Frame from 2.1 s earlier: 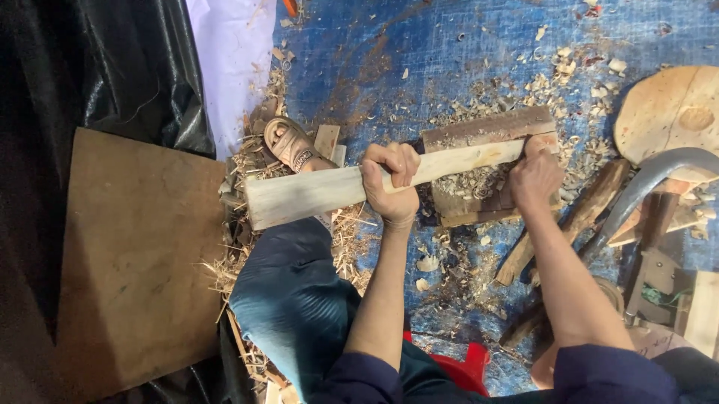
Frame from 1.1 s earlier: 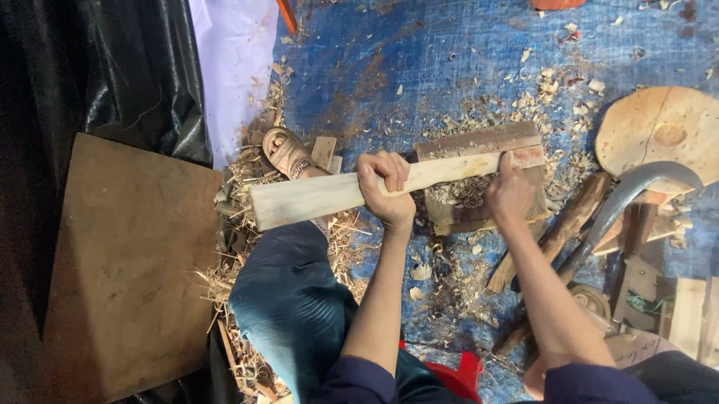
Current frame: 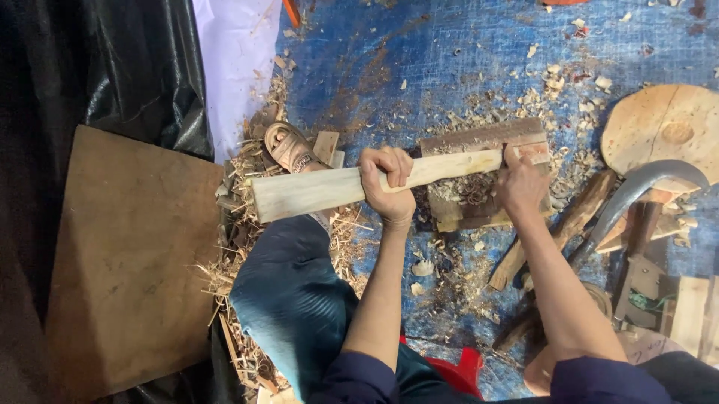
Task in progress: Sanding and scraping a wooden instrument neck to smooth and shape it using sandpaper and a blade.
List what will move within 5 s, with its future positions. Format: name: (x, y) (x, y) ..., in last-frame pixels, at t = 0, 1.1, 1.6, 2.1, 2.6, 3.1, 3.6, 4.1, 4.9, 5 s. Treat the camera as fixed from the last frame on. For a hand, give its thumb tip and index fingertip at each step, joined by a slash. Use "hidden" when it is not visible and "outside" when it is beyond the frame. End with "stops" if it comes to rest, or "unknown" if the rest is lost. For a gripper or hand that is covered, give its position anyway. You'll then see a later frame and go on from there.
pale wooden instrument neck: (388, 178) (391, 166) (387, 170) (385, 172) (385, 174) (405, 185) (395, 188) (387, 189) (423, 187) (419, 186)
dark red sandpaper piece: (504, 154) (502, 155) (509, 155) (487, 154) (487, 155) (520, 154) (435, 173) (430, 178) (479, 160) (487, 160)
left hand: (366, 157)/(388, 173) (372, 149)/(412, 152) (367, 148)/(398, 159) (355, 157)/(400, 167) (387, 160)/(429, 156) (317, 187)/(334, 130) (271, 195)/(295, 196) (277, 192)/(298, 193) (327, 183)/(348, 190) (317, 194)/(341, 193)
right hand: (507, 168)/(504, 145) (499, 173)/(499, 146) (506, 170)/(506, 147) (489, 170)/(488, 142) (490, 162)/(483, 139) (520, 168)/(518, 145) (442, 186)/(434, 157) (433, 194)/(431, 160) (481, 169)/(484, 154) (487, 167)/(492, 151)

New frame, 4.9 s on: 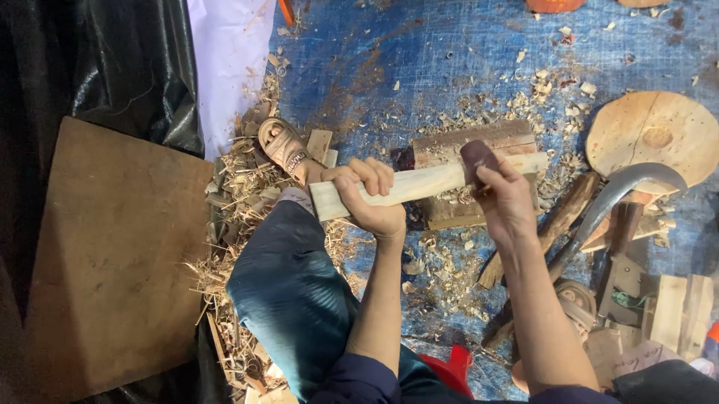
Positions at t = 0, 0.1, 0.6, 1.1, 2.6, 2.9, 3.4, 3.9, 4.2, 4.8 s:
pale wooden instrument neck: (427, 182) (423, 181) (391, 165) (376, 171) (387, 189) (390, 189) (390, 188) (385, 196) stops
dark red sandpaper piece: (479, 160) (486, 160) (506, 162) (497, 162) (391, 196) (349, 240) (354, 234) (398, 194) (443, 171) (427, 183)
left hand: (333, 175)/(353, 183) (323, 186)/(345, 186) (285, 220)/(292, 170) (267, 207)/(269, 169) (244, 235)/(294, 214) (254, 213)/(298, 209) (253, 214)/(303, 211) (243, 267)/(298, 228) (245, 273)/(286, 223) (248, 265)/(285, 222)
right hand: (480, 169)/(483, 155) (486, 167)/(491, 152) (508, 169)/(514, 162) (498, 172)/(504, 160) (397, 214)/(381, 189) (360, 252)/(338, 228) (365, 241)/(340, 216) (404, 212)/(394, 187) (449, 187)/(441, 165) (434, 193)/(428, 168)

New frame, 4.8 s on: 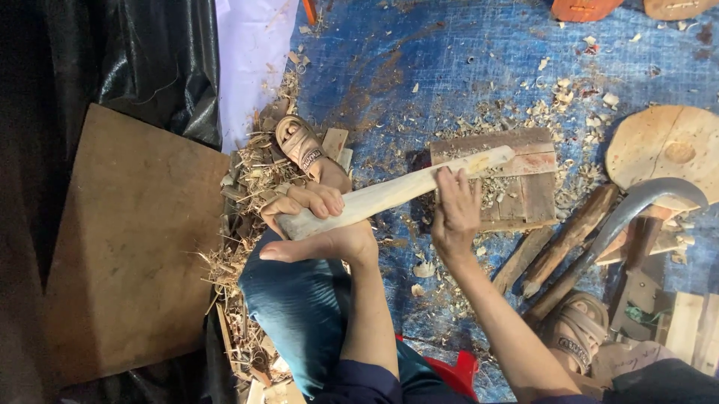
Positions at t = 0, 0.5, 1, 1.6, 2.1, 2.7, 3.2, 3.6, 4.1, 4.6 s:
dark red sandpaper piece: (437, 183) (455, 171) (431, 185) (421, 186) (412, 187) hidden hidden hidden hidden (507, 158)
left hand: (259, 257)/(296, 216) (257, 253)/(295, 218) (261, 222)/(294, 214) (269, 226)/(299, 214) (277, 228)/(307, 215) (277, 219)/(303, 207) (271, 224)/(299, 204) (277, 226)/(311, 203) (282, 231)/(318, 207) (279, 226)/(312, 201)
right hand: (444, 193)/(438, 168) (460, 184)/(456, 161) (433, 199)/(431, 173) (455, 187)/(452, 165) (420, 206)/(411, 180) (470, 174)/(462, 152) (491, 171)/(486, 143) (511, 166)/(506, 142) (516, 168)/(509, 144) (510, 171)/(507, 142)

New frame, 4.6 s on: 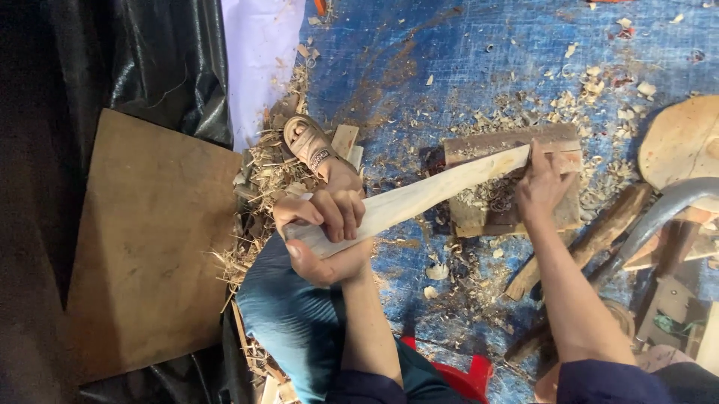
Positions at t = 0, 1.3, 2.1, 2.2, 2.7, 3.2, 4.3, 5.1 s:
pale wooden instrument neck: (409, 201) (402, 191) (393, 180) stops
left hand: (279, 245)/(313, 219) (262, 217)/(289, 208) (232, 198)/(276, 204) (234, 200)/(275, 203) (234, 200)/(274, 202) (241, 201)/(277, 207) stops

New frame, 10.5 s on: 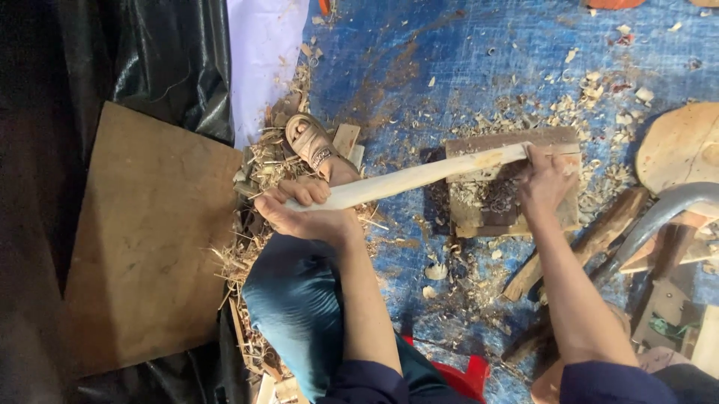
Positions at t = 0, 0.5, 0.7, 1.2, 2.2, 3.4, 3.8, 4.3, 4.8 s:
left hand: (254, 200)/(284, 206) (254, 199)/(288, 205) (260, 199)/(291, 198) (273, 202)/(295, 200) (290, 202)/(305, 207) (288, 197)/(304, 207) (296, 196)/(312, 209) stops
right hand: (530, 168)/(528, 146) (533, 170)/(529, 147) (532, 163)/(528, 146) (532, 165)/(531, 145) (533, 164)/(524, 142) (519, 170)/(515, 156) (525, 169)/(530, 137) (510, 177)/(522, 137) (502, 186)/(519, 142)

